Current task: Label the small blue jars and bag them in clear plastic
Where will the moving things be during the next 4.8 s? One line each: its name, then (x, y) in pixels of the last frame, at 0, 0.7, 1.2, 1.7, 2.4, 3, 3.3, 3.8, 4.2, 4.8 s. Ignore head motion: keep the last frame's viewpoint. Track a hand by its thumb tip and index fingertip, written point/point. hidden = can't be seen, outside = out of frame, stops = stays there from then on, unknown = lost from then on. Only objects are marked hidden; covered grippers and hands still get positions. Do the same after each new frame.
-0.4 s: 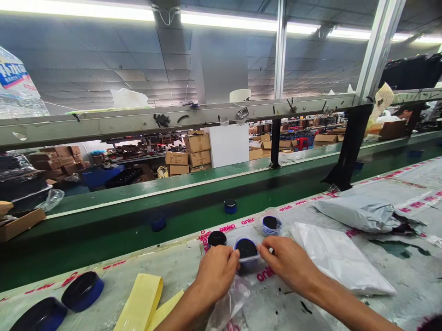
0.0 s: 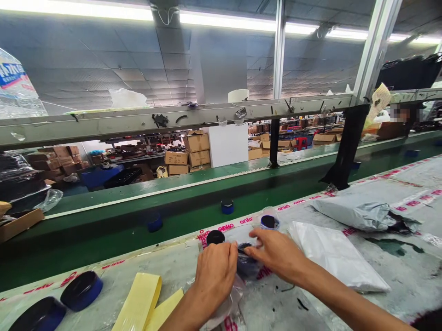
blue jar in a clear plastic bag: (246, 260) (238, 249) stops
small blue jar with black lid: (215, 238) (215, 238) (215, 238) (215, 238) (215, 238) (215, 238) (215, 238) (215, 238) (215, 238) (217, 248)
clear plastic bag: (227, 302) (232, 276) (222, 272) (232, 276) (229, 282) (222, 286) (220, 283) (220, 251) (221, 246) (217, 245)
left hand: (236, 242)/(235, 265) (222, 243)/(222, 241) (199, 253)/(205, 265) (196, 260)/(209, 281) (197, 265)/(202, 293) (189, 261)/(196, 282) (203, 258)/(205, 275) (205, 243)/(208, 248) (204, 237)/(208, 244) (207, 248)/(204, 255)
right hand: (249, 244)/(251, 238) (235, 239)/(234, 238) (224, 249)/(235, 262) (206, 258)/(209, 266) (210, 267)/(224, 267) (224, 268)/(226, 266) (219, 255)/(225, 256) (227, 240)/(224, 243) (230, 235)/(225, 236) (230, 239)/(223, 240)

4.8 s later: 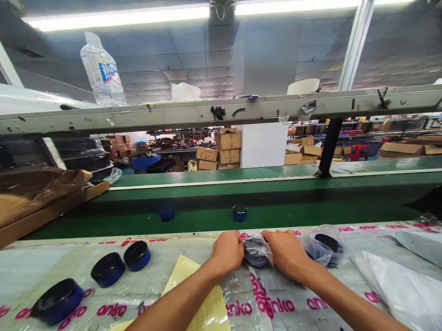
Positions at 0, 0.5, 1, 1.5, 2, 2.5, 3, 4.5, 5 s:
small blue jar with black lid: (256, 252) (246, 256) (257, 267) (265, 278) (268, 286) (280, 249) stops
clear plastic bag: (257, 248) (249, 250) (258, 262) (266, 272) (268, 281) (280, 246) stops
wider blue jar with black lid: (167, 212) (167, 212) (167, 212) (167, 212) (167, 212) (153, 215) (168, 214) (307, 308) (309, 311)
small blue jar with black lid: (240, 213) (240, 213) (240, 213) (240, 213) (240, 213) (240, 213) (240, 213) (229, 256) (222, 259)
left hand: (245, 248)/(243, 255) (246, 236)/(242, 247) (248, 245)/(244, 252) (249, 276)/(254, 276) (246, 263)/(247, 257) (161, 207)/(158, 201) (176, 213)/(174, 203) (232, 274)/(235, 243) (180, 265)/(189, 246)
right hand: (273, 246)/(263, 245) (256, 231)/(253, 236) (264, 240)/(262, 242) (290, 256)/(275, 255) (260, 263)/(259, 272) (274, 231)/(276, 239) (263, 232)/(263, 219) (294, 316)/(301, 300) (211, 302)/(205, 268)

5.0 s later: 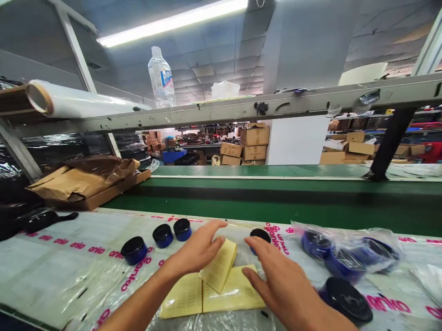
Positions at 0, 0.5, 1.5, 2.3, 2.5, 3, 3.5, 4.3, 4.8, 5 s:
small yellow label sheet: (219, 264) (216, 270) (226, 292) (222, 282) (224, 280) (224, 277) (226, 279) hidden hidden hidden
left hand: (224, 235)/(229, 223) (222, 250)/(222, 243) (234, 251)/(230, 267) (231, 246)/(228, 259) (232, 244)/(229, 257) (230, 243)/(230, 236) (260, 251)/(260, 227) (256, 243)/(253, 227) (256, 245)/(252, 226) (259, 245)/(253, 226)
right hand: (251, 267)/(244, 242) (234, 252)/(230, 246) (239, 258)/(237, 264) (267, 235)/(264, 243) (267, 237)/(264, 245) (274, 229)/(268, 231) (275, 228)/(269, 226) (267, 233)/(261, 235) stops

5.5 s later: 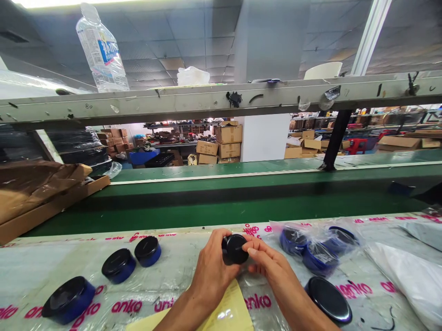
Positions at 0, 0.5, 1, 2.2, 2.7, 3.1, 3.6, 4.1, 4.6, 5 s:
right hand: (248, 248)/(241, 252) (249, 248)/(241, 250) (247, 250)/(240, 252) (246, 249)/(247, 260) (246, 253)/(245, 264) (245, 252)/(245, 264) (246, 251)/(246, 261) stops

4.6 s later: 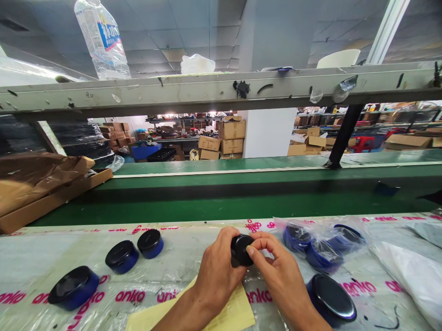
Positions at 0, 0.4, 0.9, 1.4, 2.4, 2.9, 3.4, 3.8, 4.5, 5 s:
small blue jar with black lid: (242, 250) (242, 250) (242, 250) (243, 250) (233, 241) (183, 236) (166, 241) (170, 239) stops
small yellow label sheet: hidden hidden hidden hidden (199, 309) (199, 309) (199, 309) (206, 303) (228, 303) (234, 310)
left hand: (245, 258)/(242, 238) (243, 261)/(242, 238) (245, 261)/(243, 237) (243, 263)/(244, 237) (238, 259)/(237, 232) (189, 253)/(191, 228) (169, 245)/(169, 218) (204, 285)/(205, 255) (232, 267)/(233, 275) (237, 268)/(236, 278)
right hand: (251, 246)/(250, 257) (251, 244)/(250, 256) (251, 244)/(250, 256) (251, 243)/(255, 245) (244, 268)/(239, 238) (251, 267)/(249, 240) (245, 273)/(240, 251) (230, 282)/(224, 257) (238, 263)/(232, 265) (244, 263)/(240, 269)

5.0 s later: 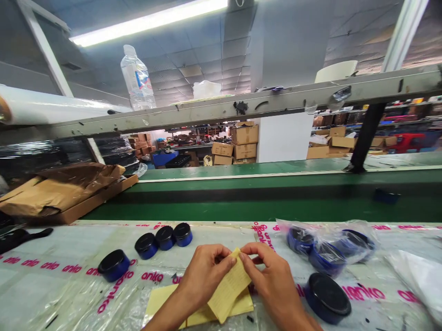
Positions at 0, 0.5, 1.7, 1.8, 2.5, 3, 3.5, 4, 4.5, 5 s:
small yellow label sheet: (229, 285) (224, 273) (262, 231) stops
left hand: (235, 257)/(235, 266) (225, 251)/(228, 242) (337, 326)/(320, 282) (327, 318)/(312, 270) (326, 308)/(316, 276) (327, 309)/(317, 275) (327, 310)/(321, 279) (325, 306)/(321, 279) (323, 306)/(320, 278) (317, 304)/(316, 275)
right hand: (241, 253)/(238, 258) (291, 242)/(283, 244) (350, 284)/(343, 290) (346, 285)/(341, 297) (332, 291)/(332, 306) (333, 293)/(332, 309) (331, 291)/(331, 306) (332, 291)/(332, 306) (330, 291)/(330, 303) (330, 289)/(329, 294)

